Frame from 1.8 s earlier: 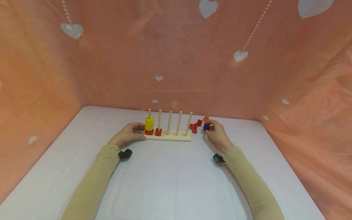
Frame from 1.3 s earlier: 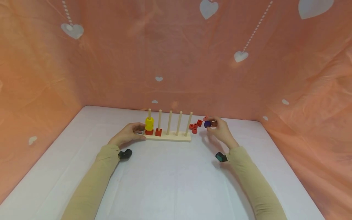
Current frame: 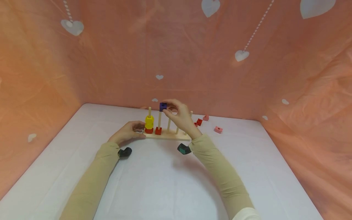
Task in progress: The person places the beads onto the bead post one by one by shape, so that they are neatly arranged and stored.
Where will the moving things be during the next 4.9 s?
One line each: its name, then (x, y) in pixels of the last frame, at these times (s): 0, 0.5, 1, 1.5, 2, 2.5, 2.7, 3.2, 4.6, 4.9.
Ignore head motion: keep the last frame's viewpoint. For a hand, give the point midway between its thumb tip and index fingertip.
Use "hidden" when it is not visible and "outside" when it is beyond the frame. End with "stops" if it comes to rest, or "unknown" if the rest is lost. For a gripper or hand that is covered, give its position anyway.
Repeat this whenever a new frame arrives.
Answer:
dark blue cube bead: (163, 107) (161, 109) (160, 117) (158, 127) stops
red cube bead: (199, 122) (199, 122) (199, 122) (199, 122) (199, 122) (199, 122) (199, 122) (199, 122) (200, 121) (202, 114)
right hand: (161, 106) (158, 109) (159, 116) (158, 127) (165, 130) (179, 139) (190, 137) (201, 122) (197, 120) (198, 113)

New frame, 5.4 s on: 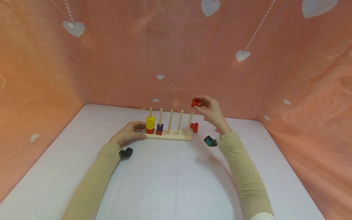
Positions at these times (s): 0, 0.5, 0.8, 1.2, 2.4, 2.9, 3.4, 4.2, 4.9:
red cube bead: (195, 103) (170, 104) (161, 108) (161, 114) (160, 124) stops
pink trapezoid bead: (219, 130) (219, 130) (219, 130) (219, 130) (219, 130) (219, 130) (219, 130) (219, 129) (207, 118)
right hand: (192, 103) (165, 103) (158, 107) (159, 112) (174, 134) (199, 134) (216, 126) (214, 127) (205, 117)

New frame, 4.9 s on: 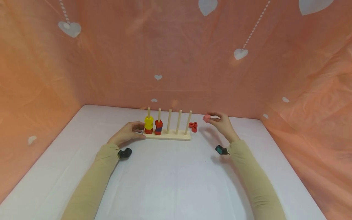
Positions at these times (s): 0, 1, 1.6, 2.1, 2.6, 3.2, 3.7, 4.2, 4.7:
pink trapezoid bead: (207, 117) (175, 101) (169, 107) (169, 116) (168, 130) stops
right hand: (205, 116) (172, 102) (167, 107) (167, 116) (165, 129) (166, 129) (174, 135) (200, 129) (209, 119)

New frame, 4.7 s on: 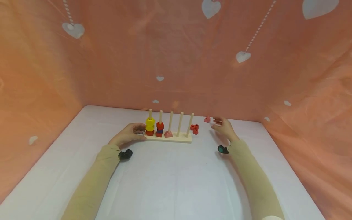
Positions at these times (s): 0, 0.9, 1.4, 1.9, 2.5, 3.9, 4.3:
pink trapezoid bead: (207, 120) (208, 120) (207, 121) (208, 123) (208, 120) (171, 110) (172, 110)
right hand: (210, 121) (206, 120) (205, 121) (205, 124) (205, 121) (167, 110) (169, 112)

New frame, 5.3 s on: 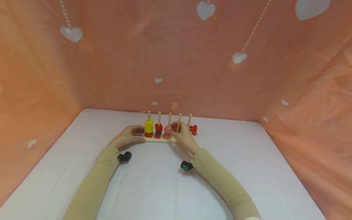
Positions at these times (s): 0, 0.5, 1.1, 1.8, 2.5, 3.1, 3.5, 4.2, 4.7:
red round bead: (194, 133) (194, 133) (194, 133) (194, 133) (194, 133) (195, 131) (200, 115) (183, 113) (181, 113)
right hand: (167, 129) (169, 132) (179, 133) (195, 130) (192, 132) (193, 132) (198, 116) (181, 113) (178, 115)

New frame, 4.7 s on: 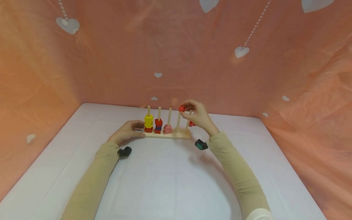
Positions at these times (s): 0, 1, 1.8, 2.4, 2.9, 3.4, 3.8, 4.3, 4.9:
red round bead: (181, 109) (178, 123) (177, 132) stops
red round bead: (195, 123) (195, 123) (195, 123) (195, 123) (195, 123) (197, 121) (200, 107) (187, 105) (181, 109)
right hand: (179, 110) (175, 125) (183, 125) (193, 122) (192, 124) (193, 121) (197, 107) (185, 106) (179, 110)

